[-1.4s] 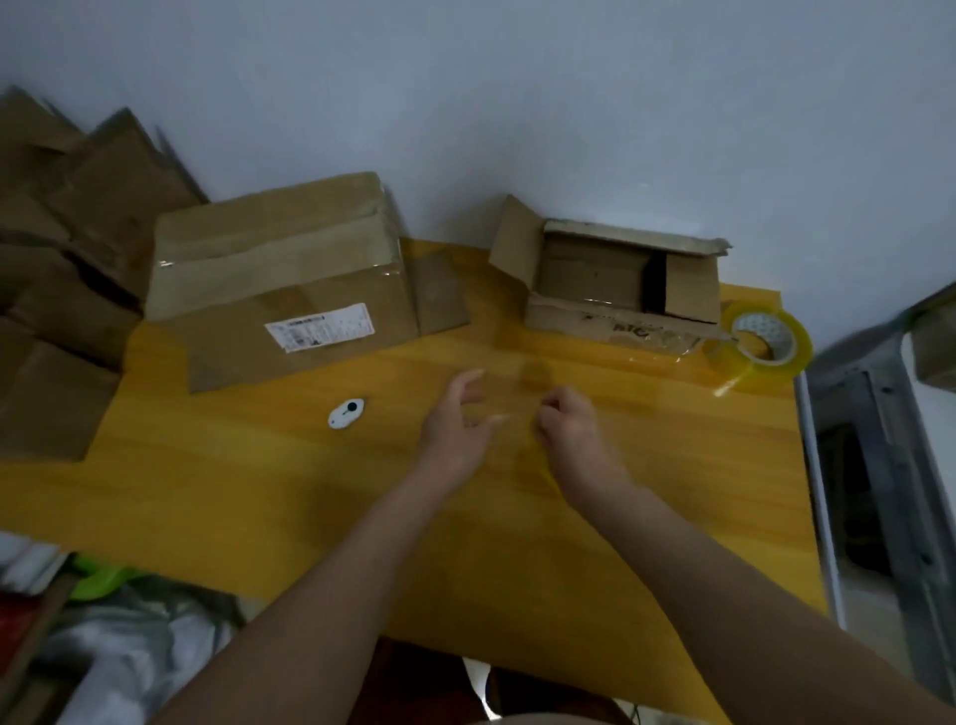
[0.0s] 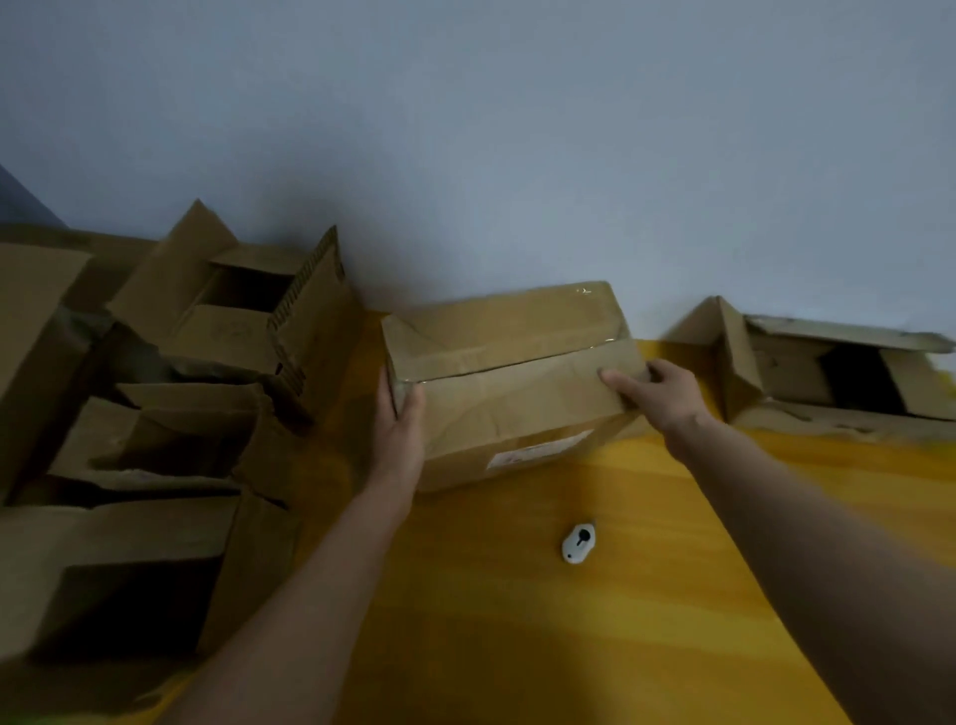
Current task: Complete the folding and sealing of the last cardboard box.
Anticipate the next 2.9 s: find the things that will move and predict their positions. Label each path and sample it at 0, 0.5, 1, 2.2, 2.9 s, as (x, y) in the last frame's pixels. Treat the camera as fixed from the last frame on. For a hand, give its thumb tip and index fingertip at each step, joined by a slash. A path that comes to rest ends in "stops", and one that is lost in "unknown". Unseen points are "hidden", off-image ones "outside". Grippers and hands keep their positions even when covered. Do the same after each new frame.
large taped cardboard box: (512, 383) (510, 442) (512, 406) (541, 342) (549, 313)
left hand: (416, 379)/(389, 356) (362, 390)/(368, 403) (402, 458)/(326, 384) (509, 401)/(460, 332) (512, 384)/(484, 292)
right hand: (601, 370)/(623, 370) (646, 462)/(626, 443) (634, 447)/(629, 409) (640, 428)/(632, 352) (643, 386)/(627, 307)

